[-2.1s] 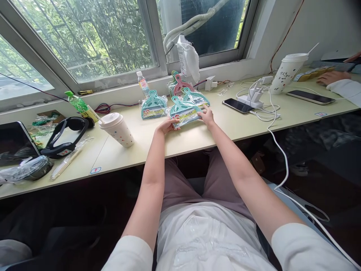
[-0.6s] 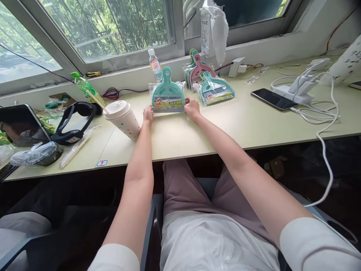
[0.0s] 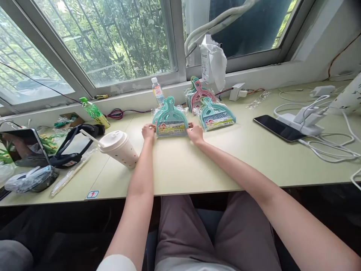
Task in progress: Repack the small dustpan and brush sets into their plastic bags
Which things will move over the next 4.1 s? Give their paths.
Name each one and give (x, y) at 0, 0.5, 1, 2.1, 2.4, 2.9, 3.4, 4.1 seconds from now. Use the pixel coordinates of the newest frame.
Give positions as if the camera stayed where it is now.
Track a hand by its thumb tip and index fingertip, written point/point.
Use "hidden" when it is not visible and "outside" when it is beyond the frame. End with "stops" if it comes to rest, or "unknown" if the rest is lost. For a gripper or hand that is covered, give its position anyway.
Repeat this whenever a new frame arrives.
bagged teal dustpan and brush set: (170, 121) (165, 121) (162, 120) (160, 130) stops
teal dustpan: (216, 115) (216, 115) (216, 115) (223, 120) (224, 115) (195, 128) (202, 134) (205, 132)
small teal brush with blue bristles: (217, 117) (217, 117) (217, 117) (223, 121) (224, 117) (195, 128) (202, 134) (205, 131)
clear plastic bag: (216, 115) (216, 115) (216, 115) (223, 120) (224, 115) (195, 128) (198, 131) (191, 131)
yellow printed label card: (219, 123) (219, 123) (219, 123) (222, 127) (224, 125) (197, 133) (205, 138) (210, 137)
left hand: (154, 128)/(156, 127) (152, 122)/(148, 121) (157, 130)/(151, 120) (181, 133)/(185, 121) (186, 128)/(186, 126) (183, 126)/(181, 122) (191, 134)/(192, 129) (178, 129)/(180, 131)
right hand: (187, 129)/(185, 126) (180, 127)/(180, 124) (187, 113)/(186, 116) (238, 126)/(247, 121) (246, 115)/(248, 111) (213, 127)/(210, 132) (205, 134)/(210, 130) (209, 131)/(216, 128)

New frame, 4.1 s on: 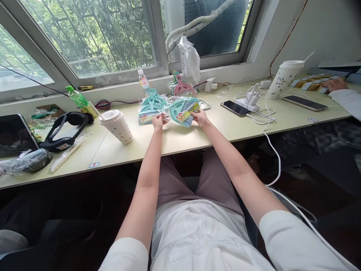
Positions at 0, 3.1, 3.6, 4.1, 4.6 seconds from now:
teal dustpan: (184, 111) (177, 117) (188, 127) (194, 128) (191, 129)
small teal brush with blue bristles: (184, 111) (192, 105) (221, 124) (212, 116) (191, 128)
clear plastic bag: (174, 111) (144, 112) stops
yellow printed label card: (188, 113) (237, 112) stops
left hand: (163, 112)/(165, 114) (169, 110)/(175, 119) (175, 115)/(174, 124) (182, 121)/(178, 131) (174, 122)/(179, 116)
right hand: (188, 112)/(193, 109) (182, 94)/(183, 101) (207, 120)/(217, 116) (202, 115)/(204, 107) (177, 127)/(179, 117)

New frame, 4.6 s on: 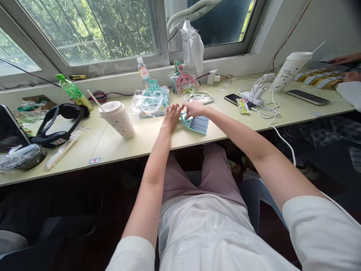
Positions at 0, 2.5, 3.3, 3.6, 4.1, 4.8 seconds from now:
teal dustpan: (196, 123) (180, 110) (180, 105) (182, 104) stops
small teal brush with blue bristles: (196, 123) (181, 111) (181, 105) (183, 105) stops
yellow printed label card: (243, 106) (186, 112) (186, 108) (187, 106) (188, 108) (189, 109)
left hand: (178, 115)/(183, 110) (177, 108)/(173, 105) (179, 112)/(167, 100) (179, 111)/(169, 99) (180, 111)/(173, 101) (179, 111)/(174, 101)

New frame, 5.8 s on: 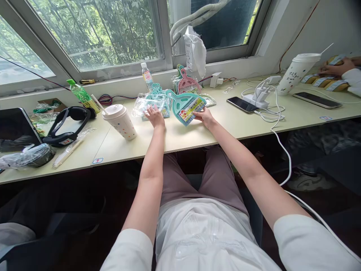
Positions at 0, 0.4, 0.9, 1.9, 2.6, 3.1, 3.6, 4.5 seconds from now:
teal dustpan: (187, 106) (188, 106) (191, 104) (184, 111) (184, 113) (186, 107) (188, 104) (189, 104)
clear plastic bag: (148, 107) (162, 115) (166, 115) (157, 105) (163, 104) (168, 101) (179, 100) (178, 101)
left hand: (160, 113)/(160, 107) (160, 115)/(166, 115) (176, 119)/(176, 118) (156, 109)/(157, 106) (171, 110)/(174, 108) (162, 105)/(151, 100) (182, 111)/(185, 111) (185, 113)/(167, 101)

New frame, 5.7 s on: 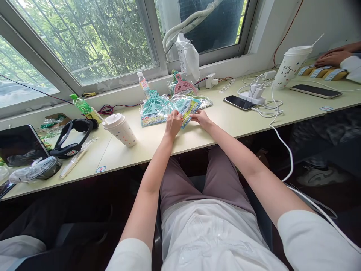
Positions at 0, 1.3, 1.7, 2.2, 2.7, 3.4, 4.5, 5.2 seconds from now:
teal dustpan: (186, 111) (177, 119) (181, 110) (190, 97) (188, 102) (187, 101) (186, 103) (193, 108)
small teal brush with blue bristles: (187, 111) (177, 117) (181, 109) (191, 99) (189, 104) (188, 102) (187, 105) (194, 109)
clear plastic bag: (177, 108) (171, 118) (176, 110) (190, 97) (188, 102) (187, 101) (186, 103) (193, 108)
yellow printed label card: (190, 113) (187, 113) (192, 105) (195, 104) (192, 109) (191, 107) (190, 109) (196, 113)
left hand: (184, 118)/(185, 116) (182, 115)/(184, 107) (190, 110)/(191, 101) (189, 110)/(188, 106) (184, 109)/(183, 108) (187, 111)/(183, 109) (186, 112)/(179, 106) (187, 117)/(186, 112)
right hand: (188, 116)/(190, 111) (185, 121)/(186, 117) (189, 115)/(190, 111) (194, 107)/(198, 105) (192, 110)/(195, 107) (192, 111)/(195, 107) (190, 111)/(192, 110) (211, 118)/(209, 107)

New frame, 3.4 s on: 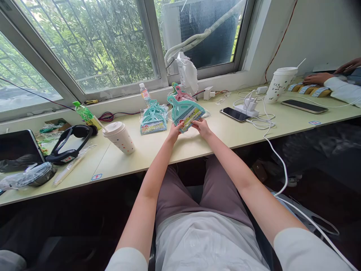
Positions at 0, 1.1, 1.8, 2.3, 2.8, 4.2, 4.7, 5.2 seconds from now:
teal dustpan: (186, 111) (184, 114) (190, 119) (192, 120) (192, 122) (155, 120) (155, 113) (157, 113)
small teal brush with blue bristles: (187, 113) (186, 116) (190, 121) (192, 123) (191, 125) (155, 122) (155, 115) (158, 112)
clear plastic bag: (186, 111) (184, 114) (190, 119) (192, 120) (192, 122) (155, 120) (155, 113) (157, 113)
yellow printed label card: (190, 117) (189, 119) (194, 124) (197, 125) (194, 129) (155, 128) (156, 122) (160, 122)
left hand: (186, 121)/(182, 119) (184, 122)/(178, 116) (185, 126)/(185, 122) (190, 130)/(190, 122) (189, 130)/(186, 123) (146, 129)/(140, 127) (149, 124)/(143, 120) (153, 121)/(154, 113)
right hand: (190, 121)/(193, 118) (189, 121)/(191, 120) (208, 128)/(206, 118) (207, 120)/(205, 120) (202, 124)/(204, 116) (161, 127)/(164, 121) (167, 119)/(167, 111) (187, 103)/(188, 99)

